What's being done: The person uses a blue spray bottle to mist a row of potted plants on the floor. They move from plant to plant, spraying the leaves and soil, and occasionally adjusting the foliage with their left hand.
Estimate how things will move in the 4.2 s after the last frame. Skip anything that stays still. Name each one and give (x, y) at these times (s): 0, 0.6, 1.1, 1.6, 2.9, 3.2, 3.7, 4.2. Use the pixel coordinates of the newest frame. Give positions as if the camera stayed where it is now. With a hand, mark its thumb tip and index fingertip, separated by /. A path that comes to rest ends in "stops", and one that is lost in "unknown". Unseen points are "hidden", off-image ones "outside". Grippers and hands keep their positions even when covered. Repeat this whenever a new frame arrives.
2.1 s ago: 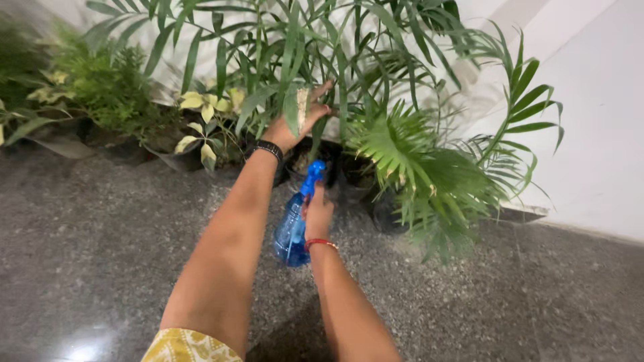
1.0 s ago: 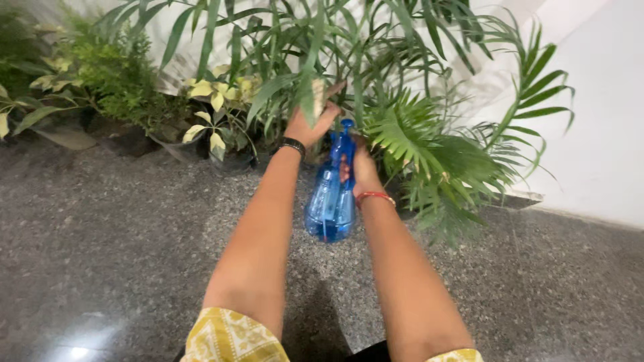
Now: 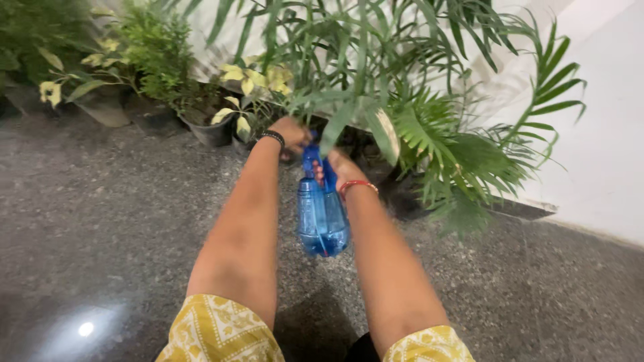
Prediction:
blue spray bottle: (320, 201) (282, 179) (282, 177) (281, 176) (281, 182) (285, 181) (303, 178) (299, 180)
left hand: (307, 146)/(302, 140) (287, 168)/(281, 144) (285, 169)/(281, 151) (276, 168)/(274, 155) (277, 174)/(278, 164) (289, 181)/(288, 168) (302, 184)/(303, 185) (296, 190)/(295, 167)
right hand: (319, 145)/(316, 161) (294, 127)/(287, 150) (294, 134)/(286, 156) (293, 138)/(283, 156) (295, 144)/(284, 162) (304, 147)/(293, 165) (320, 146)/(310, 166) (318, 153)/(307, 172)

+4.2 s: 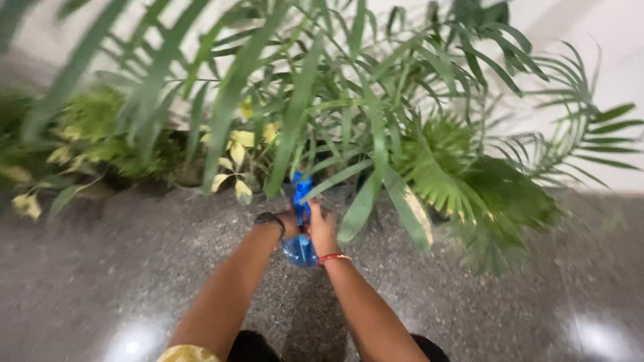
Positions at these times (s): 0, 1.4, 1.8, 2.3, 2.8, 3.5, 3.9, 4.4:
blue spray bottle: (301, 224) (245, 234) (253, 236) (252, 237) (250, 234) (255, 237) (253, 224) (241, 244)
left hand: (301, 230)/(295, 203) (249, 231)/(238, 222) (257, 240)/(260, 236) (259, 249)/(255, 221) (257, 248)/(234, 214) (258, 247)/(246, 214) (261, 235)/(241, 209) (248, 256)/(244, 223)
right hand: (313, 198)/(306, 219) (254, 198)/(249, 222) (252, 205)/(250, 223) (250, 208)/(247, 227) (251, 206)/(246, 225) (254, 204)/(248, 224) (253, 192)/(248, 214) (251, 217)/(241, 238)

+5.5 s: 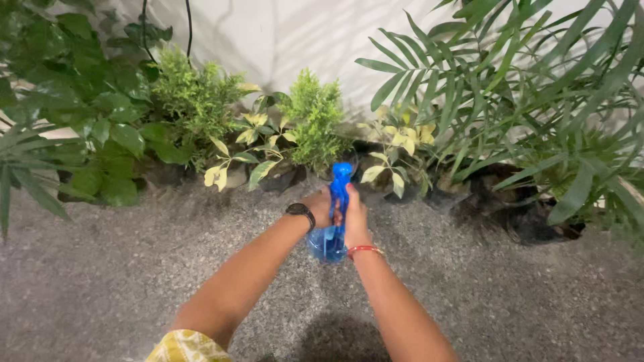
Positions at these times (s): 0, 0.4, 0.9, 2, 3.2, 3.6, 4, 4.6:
left hand: (338, 220)/(333, 206) (330, 226)/(333, 198) (333, 213)/(318, 184) (323, 217)/(313, 192) (328, 222)/(311, 190) stops
right hand: (351, 185)/(339, 204) (347, 182)/(336, 204) (337, 180)/(328, 198) (342, 182)/(332, 201) (340, 184)/(329, 203) stops

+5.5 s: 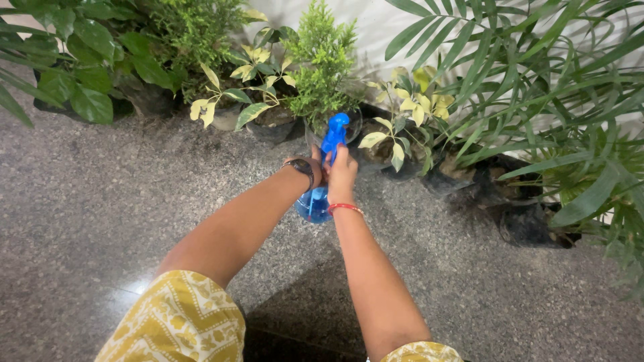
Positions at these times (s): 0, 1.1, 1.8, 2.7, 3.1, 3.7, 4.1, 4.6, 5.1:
blue spray bottle: (323, 173) (323, 177) (315, 164) (295, 155) stops
left hand: (328, 180)/(315, 143) (322, 171)/(314, 148) (319, 146)/(324, 139) (298, 144)/(286, 122) (297, 145)/(281, 122) (295, 143)/(281, 126) (293, 145)/(276, 123) (302, 151)/(277, 124) (299, 149)/(278, 126)
right hand: (342, 144)/(329, 159) (346, 143)/(332, 162) (333, 143)/(323, 159) (304, 124)/(301, 146) (304, 123)/(300, 145) (305, 125)/(302, 146) stops

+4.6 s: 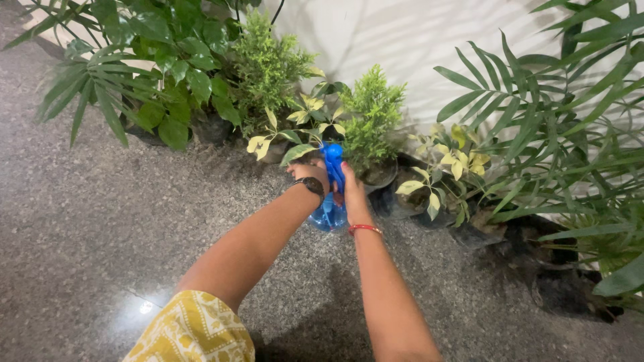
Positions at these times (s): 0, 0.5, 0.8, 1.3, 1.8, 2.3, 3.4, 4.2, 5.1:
blue spray bottle: (330, 191) (329, 190) (331, 192) (330, 192) (331, 192) (321, 193) (295, 199) (264, 178) (262, 178)
left hand: (333, 187)/(313, 160) (331, 185)/(314, 162) (324, 188)/(313, 160) (324, 188)/(311, 162) (321, 186)/(313, 163) (323, 181)/(314, 159) (309, 160)/(310, 137) (264, 180)/(273, 161) (266, 192)/(256, 161)
right hand: (347, 164)/(338, 186) (344, 167)/(336, 187) (348, 166)/(339, 187) (346, 170)/(338, 188) (347, 168)/(339, 189) (340, 167)/(330, 189) (317, 173)/(303, 200) (281, 152)/(267, 176) (276, 152)/(264, 174)

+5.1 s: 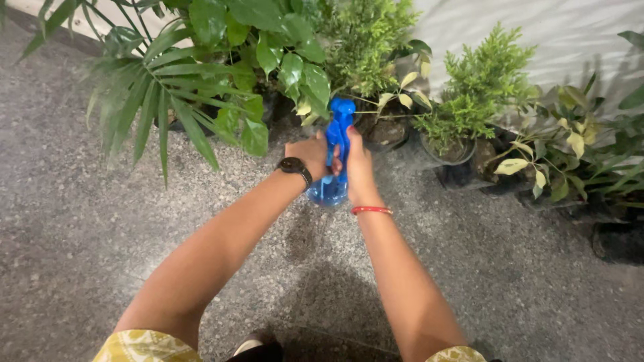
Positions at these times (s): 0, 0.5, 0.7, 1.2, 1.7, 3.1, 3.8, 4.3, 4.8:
left hand: (335, 172)/(318, 137) (330, 163)/(319, 143) (327, 169)/(315, 140) (326, 167)/(313, 123) (325, 167)/(315, 122) (320, 155)/(316, 117) (320, 168)/(315, 122) (318, 162)/(317, 120) (316, 164)/(317, 124)

